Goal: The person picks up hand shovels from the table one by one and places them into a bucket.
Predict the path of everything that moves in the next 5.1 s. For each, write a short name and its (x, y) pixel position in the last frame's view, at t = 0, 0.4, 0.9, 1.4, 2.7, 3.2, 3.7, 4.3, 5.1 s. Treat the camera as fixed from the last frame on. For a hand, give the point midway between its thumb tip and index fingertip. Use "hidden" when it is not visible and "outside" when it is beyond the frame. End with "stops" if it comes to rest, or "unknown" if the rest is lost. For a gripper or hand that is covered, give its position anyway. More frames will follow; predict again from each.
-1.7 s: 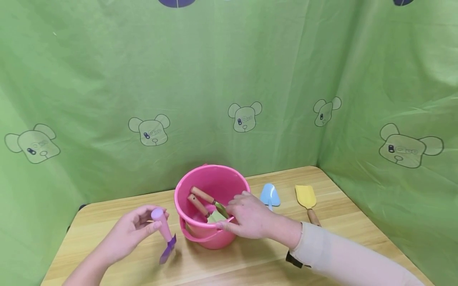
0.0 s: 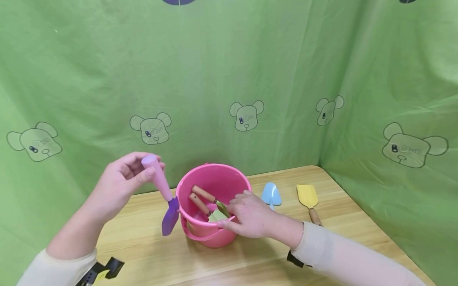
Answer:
purple shovel with pink handle: (167, 195) (175, 181) (193, 171) (205, 172) (221, 185) (225, 193) (225, 199) (221, 203) (218, 209)
left hand: (171, 165) (179, 150) (195, 145) (205, 148) (220, 170) (224, 176) (224, 181) (217, 190) (214, 197)

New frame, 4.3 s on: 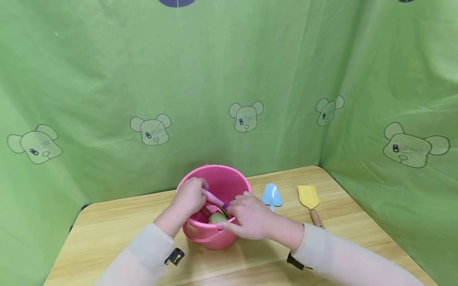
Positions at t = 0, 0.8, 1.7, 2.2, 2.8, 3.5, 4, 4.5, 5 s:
left hand: (217, 191) (214, 199) (220, 194) (219, 196) (223, 207) (222, 219) (225, 225) stops

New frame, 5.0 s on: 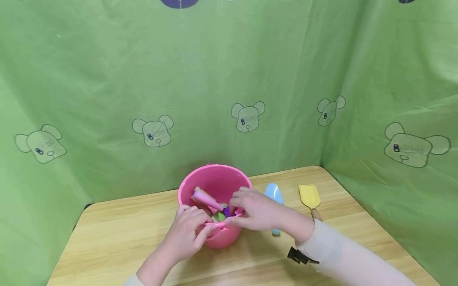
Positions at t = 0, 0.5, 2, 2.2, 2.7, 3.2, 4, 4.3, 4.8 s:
right hand: (240, 219) (247, 207) (276, 202) (277, 206) (280, 212) (282, 222) (285, 229) stops

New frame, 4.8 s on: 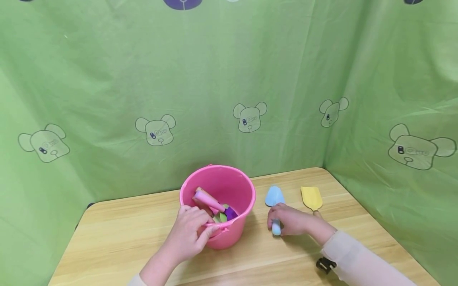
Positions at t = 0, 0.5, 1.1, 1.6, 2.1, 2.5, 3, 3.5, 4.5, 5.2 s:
light blue shovel: (276, 210) (275, 210) (274, 211) (276, 210) (274, 207) (273, 205) (272, 203) (272, 201) (275, 189) (275, 169)
right hand: (286, 230) (284, 225) (280, 222) (280, 215) (279, 207) (278, 201) (279, 194) (281, 189) (286, 174) (287, 154)

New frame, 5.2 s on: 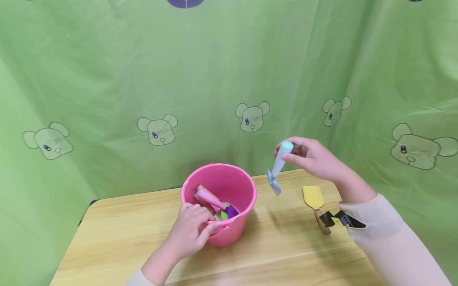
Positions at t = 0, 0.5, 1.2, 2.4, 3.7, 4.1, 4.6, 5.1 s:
light blue shovel: (277, 168) (275, 162) (265, 158) (241, 171) (232, 183) (230, 188) (230, 192) (231, 195)
right hand: (289, 153) (288, 147) (280, 142) (254, 157) (243, 171) (240, 177) (240, 182) (240, 186)

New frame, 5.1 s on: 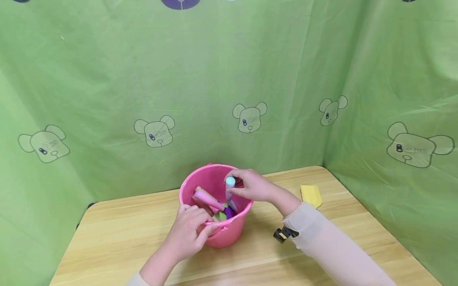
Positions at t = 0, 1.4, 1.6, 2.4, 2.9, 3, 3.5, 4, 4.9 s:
light blue shovel: (229, 195) (236, 201) (237, 201) stops
right hand: (238, 187) (249, 200) (250, 201) (250, 201) (249, 198) (249, 196) (251, 193) (260, 189) (285, 184)

